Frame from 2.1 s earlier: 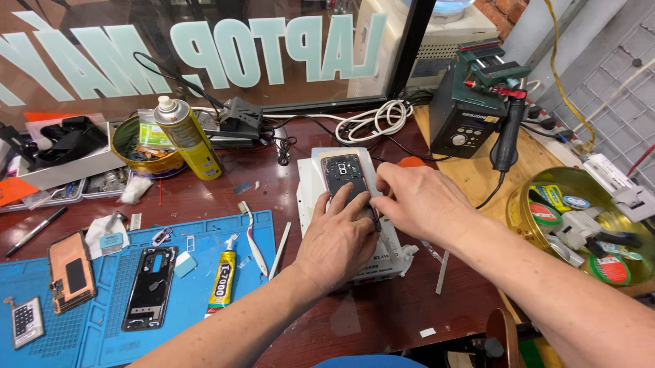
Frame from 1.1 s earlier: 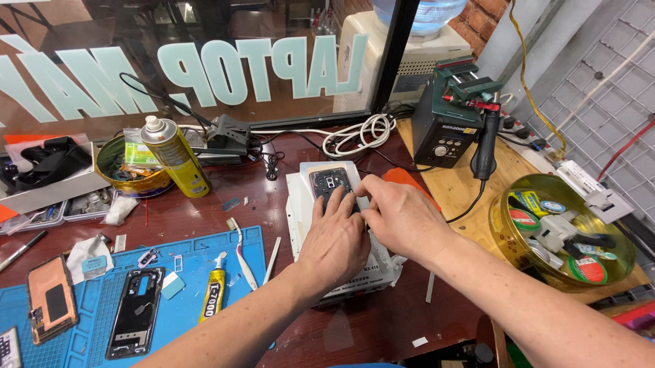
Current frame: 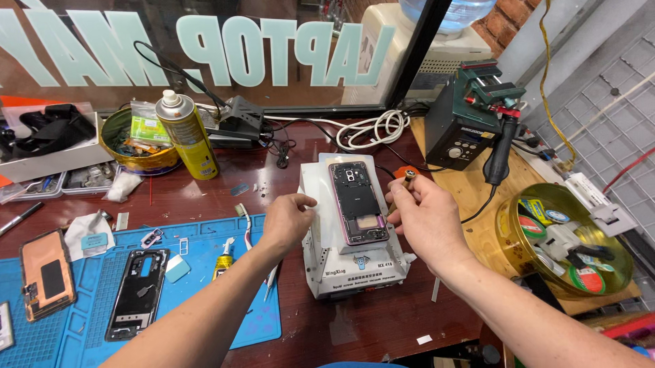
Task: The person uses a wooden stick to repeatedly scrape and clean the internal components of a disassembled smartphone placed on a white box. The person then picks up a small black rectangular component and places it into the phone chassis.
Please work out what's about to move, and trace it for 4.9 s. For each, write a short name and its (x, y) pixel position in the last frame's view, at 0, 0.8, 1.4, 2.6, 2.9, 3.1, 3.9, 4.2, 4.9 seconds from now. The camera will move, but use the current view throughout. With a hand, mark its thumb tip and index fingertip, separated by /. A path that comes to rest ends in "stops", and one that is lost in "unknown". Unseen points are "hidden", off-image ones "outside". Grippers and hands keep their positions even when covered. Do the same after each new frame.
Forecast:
brass precision screwdriver (stick-like tool): (402, 188) (416, 192) (422, 195) (404, 160) (403, 165) (398, 168) (393, 199) (386, 195) hidden
left hand: (309, 213)/(311, 203) (323, 208)/(321, 200) (312, 198)/(310, 198) (348, 189)/(348, 179) (351, 192)/(351, 181) (355, 200)/(352, 186) (345, 239)/(373, 214) (363, 244)/(365, 214) (360, 243)/(360, 226)
right hand: (393, 185)/(390, 195) (411, 187)/(404, 197) (419, 186)/(412, 199) (400, 157)/(422, 120) (399, 163)/(418, 126) (393, 173)/(401, 131) (388, 209)/(387, 178) (379, 204)/(379, 183) (376, 211)/(370, 192)

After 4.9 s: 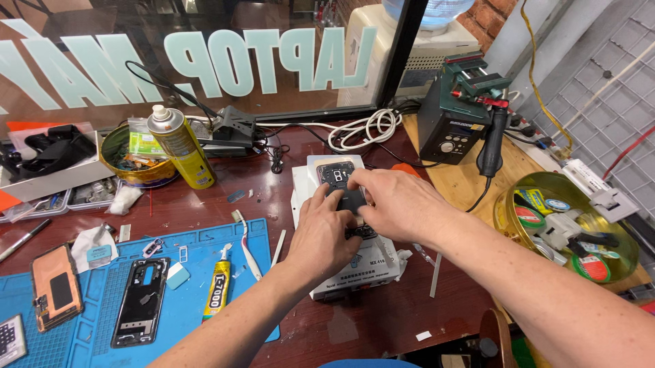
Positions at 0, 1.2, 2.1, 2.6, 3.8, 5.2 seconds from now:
brass precision screwdriver (stick-like tool): hidden hidden (393, 191) (390, 211) (413, 209) (410, 207)
left hand: (352, 243)/(351, 227) (352, 243)/(349, 232) (289, 214)/(291, 207) (294, 219)/(299, 213) (303, 207)/(309, 197) (308, 208)/(311, 205)
right hand: (363, 211)/(358, 193) (358, 204)/(363, 184) (385, 190)/(392, 177) (383, 207)/(395, 190) (413, 204)/(411, 196) (409, 201)/(407, 194)

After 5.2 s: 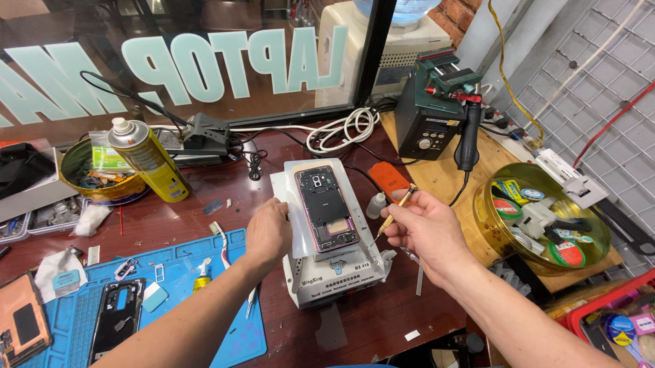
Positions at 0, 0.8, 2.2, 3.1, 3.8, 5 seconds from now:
brass precision screwdriver (stick-like tool): (396, 211) (391, 199) (358, 174) (350, 231) (350, 206) (356, 172)
left hand: (294, 217)/(296, 214) (277, 206)/(277, 208) (306, 207)/(308, 194) (308, 253)/(307, 244) (315, 219)/(318, 207) (284, 227)/(282, 205)
right hand: (395, 205)/(392, 198) (392, 195)/(389, 188) (359, 168)/(373, 134) (346, 235)/(348, 226) (352, 200)/(355, 193) (354, 166)/(360, 159)

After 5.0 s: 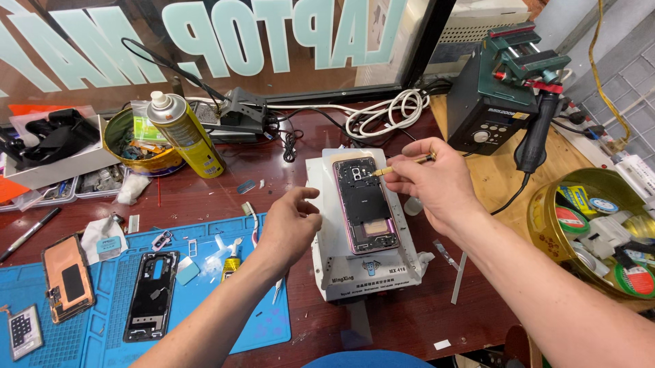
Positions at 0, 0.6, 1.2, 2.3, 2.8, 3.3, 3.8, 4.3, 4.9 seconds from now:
brass precision screwdriver (stick-like tool): (399, 167) (408, 211) (434, 217) (377, 191) hidden hidden hidden hidden hidden
left hand: (315, 218)/(314, 193) (347, 257)/(342, 214) (371, 268)/(367, 252) (328, 218)/(356, 208) (350, 226)/(352, 211) stops
right hand: (397, 160)/(405, 151) (405, 204)/(408, 189) (425, 212)/(431, 200) (373, 178)/(374, 170) (355, 196)/(361, 179) (352, 194)/(368, 191) (351, 199)/(359, 195) (351, 197)/(357, 183) (354, 192)/(349, 180)

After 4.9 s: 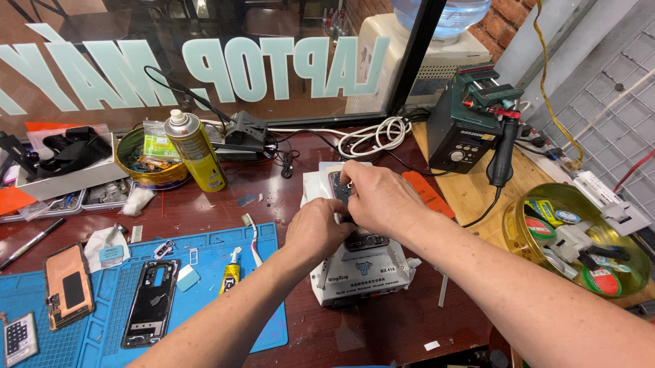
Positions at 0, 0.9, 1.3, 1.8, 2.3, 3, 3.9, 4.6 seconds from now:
brass precision screwdriver (stick-like tool): hidden (360, 188) (366, 197) (376, 190) (406, 197) (289, 211) (267, 237) hidden
left hand: (350, 230)/(349, 215) (319, 231)/(323, 211) (319, 240)/(326, 227) (324, 231)/(325, 224) (333, 234)/(324, 228) (206, 267)/(206, 270) (167, 257)/(160, 249) (145, 252)/(150, 251)
right hand: (354, 192)/(349, 182) (351, 203)/(358, 151) (361, 203)/(365, 168) (369, 199)/(385, 151) (399, 194)/(414, 159) (274, 204)/(273, 216) (273, 248)/(283, 230) (247, 241)/(248, 243)

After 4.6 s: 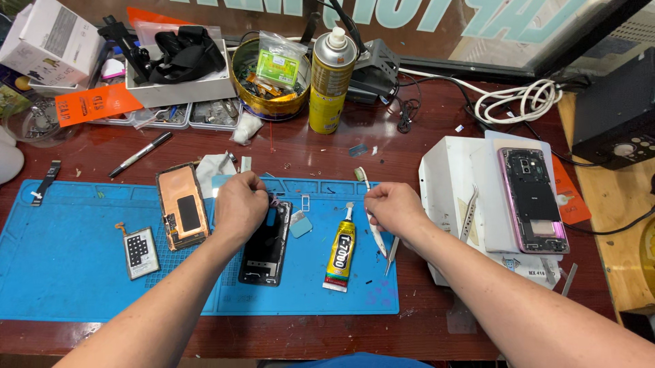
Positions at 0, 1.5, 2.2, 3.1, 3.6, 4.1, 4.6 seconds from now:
small black rectangular component with flex cable: hidden hidden (293, 216) (550, 174) (550, 180) (546, 178) (541, 174)
left hand: (259, 191)/(262, 190) (240, 221)/(239, 216) (300, 211)/(296, 209) (533, 175)/(516, 173) (511, 178)/(506, 189) stops
right hand: (365, 203)/(363, 204) (354, 205)/(352, 199) (354, 199)/(350, 197) (543, 171)/(534, 161) (546, 186)/(542, 176) (548, 188)/(542, 172) (541, 191)/(532, 173)

